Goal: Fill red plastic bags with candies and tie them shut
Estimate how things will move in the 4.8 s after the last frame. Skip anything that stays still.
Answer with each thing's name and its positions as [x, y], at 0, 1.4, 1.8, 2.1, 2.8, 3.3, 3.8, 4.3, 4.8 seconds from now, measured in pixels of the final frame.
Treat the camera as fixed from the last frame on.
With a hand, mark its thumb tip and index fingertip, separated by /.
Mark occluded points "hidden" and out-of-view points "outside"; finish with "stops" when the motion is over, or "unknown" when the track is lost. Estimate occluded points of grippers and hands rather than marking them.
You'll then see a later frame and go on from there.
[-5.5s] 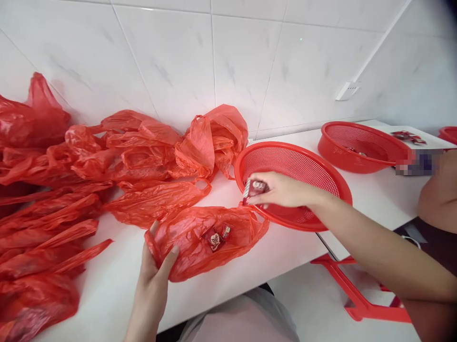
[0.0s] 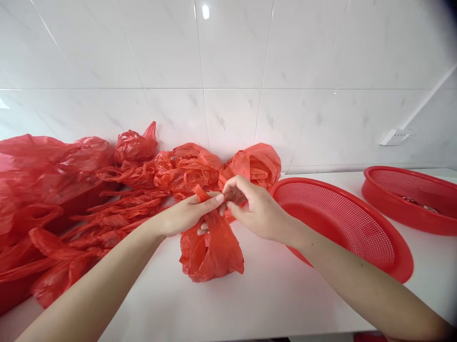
red plastic bag: [211, 247] [218, 250] [217, 255] [221, 251] [230, 252] [229, 252] [224, 253] [222, 254] [193, 283]
left hand: [225, 195]/[221, 216] [170, 260]/[168, 281] [197, 247]/[196, 256] [200, 239]/[197, 249] [213, 237]/[217, 236] [213, 238]/[217, 238] [202, 233]/[199, 243] [197, 229]/[200, 224] [178, 275]/[185, 273]
right hand: [232, 205]/[227, 199] [243, 214]/[248, 226] [234, 237]/[238, 236] [240, 231]/[244, 230] [237, 230]/[239, 231] [237, 231]/[239, 231] [242, 224]/[245, 233] [244, 221]/[251, 230] [246, 221]/[247, 223]

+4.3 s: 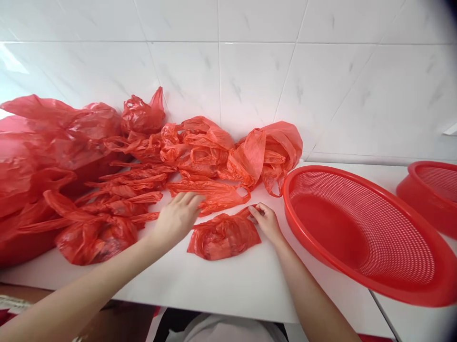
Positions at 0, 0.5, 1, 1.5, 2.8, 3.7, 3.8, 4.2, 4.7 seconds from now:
red plastic bag: [224, 237] [190, 268] [103, 245] [101, 258] [81, 257] [75, 236] outside outside outside
left hand: [200, 210]/[203, 204] [174, 257]/[182, 254] [86, 235]/[106, 227] [85, 249]/[103, 242] [59, 329]/[60, 322] [33, 251]/[39, 252] outside outside [15, 321]/[12, 319]
right hand: [250, 207]/[257, 216] [252, 207]/[254, 208] [249, 211]/[252, 211] [248, 214]/[251, 213] outside outside/[56, 341] outside outside outside

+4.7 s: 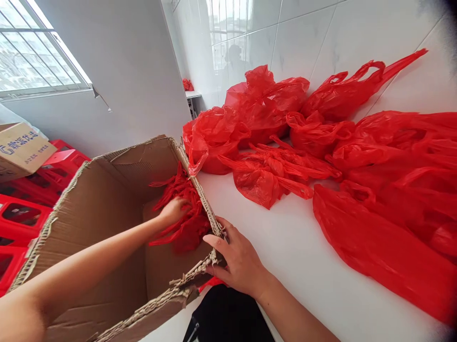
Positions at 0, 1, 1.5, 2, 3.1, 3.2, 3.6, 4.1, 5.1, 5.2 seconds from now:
tied red plastic bag of candy: [263, 182] [201, 180] [184, 264] [190, 238] [190, 238] [190, 238] hidden hidden hidden hidden
tied red plastic bag of candy: hidden [269, 174] [269, 174] [269, 174] [275, 162] [257, 147] [161, 246] [200, 237] [198, 247] [198, 247]
tied red plastic bag of candy: hidden hidden hidden hidden hidden [253, 173] [253, 173] [253, 173] [285, 162] [251, 164]
left hand: [193, 198]/[192, 195] [192, 156]/[195, 158] [194, 247]/[193, 248] [199, 210]/[198, 209] [256, 161]/[260, 156] [241, 156]/[245, 150] [178, 235]/[185, 233] [209, 238]/[210, 234] [263, 157]/[269, 153] [255, 149]/[259, 144]
right hand: [205, 270]/[204, 239] [204, 272]/[206, 240] [207, 268]/[205, 239] [206, 268]/[205, 240] [206, 270]/[206, 238] [208, 269]/[206, 239] [212, 262]/[204, 238] [212, 262]/[204, 238] [205, 271]/[206, 238] [205, 271]/[206, 239]

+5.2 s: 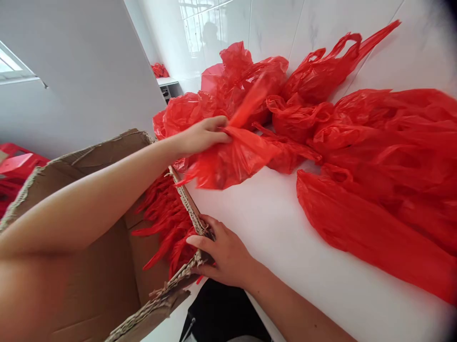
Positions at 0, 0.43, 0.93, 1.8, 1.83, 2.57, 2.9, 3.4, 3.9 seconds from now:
tied red plastic bag of candy: [227, 157] [121, 257] hidden hidden hidden [182, 260] [182, 260] [182, 260] hidden
tied red plastic bag of candy: [284, 155] [284, 155] [284, 155] hidden hidden hidden [126, 199] [131, 198] [131, 198]
left hand: [230, 139]/[236, 134] [157, 233]/[167, 232] unknown
right hand: [188, 275]/[187, 241] [191, 269]/[186, 242] [190, 269]/[186, 241] [184, 283]/[186, 240] [184, 283]/[186, 240] [196, 266]/[186, 243] [203, 260]/[186, 241] [188, 273]/[185, 242] [185, 278]/[185, 242]

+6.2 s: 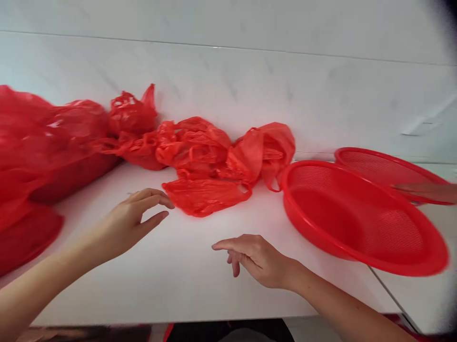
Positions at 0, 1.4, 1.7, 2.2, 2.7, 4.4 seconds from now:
red plastic bag: [206, 196] [199, 234] [216, 224] [229, 229] [239, 251] hidden
left hand: [168, 213]/[171, 209] [181, 212]/[181, 213] [181, 208]/[188, 207] [215, 199]/[209, 176] [246, 215]/[233, 224] unknown
right hand: [236, 250]/[213, 248] [246, 217]/[252, 223] [274, 194]/[279, 204] [276, 198]/[273, 207] [290, 199]/[283, 216] unknown

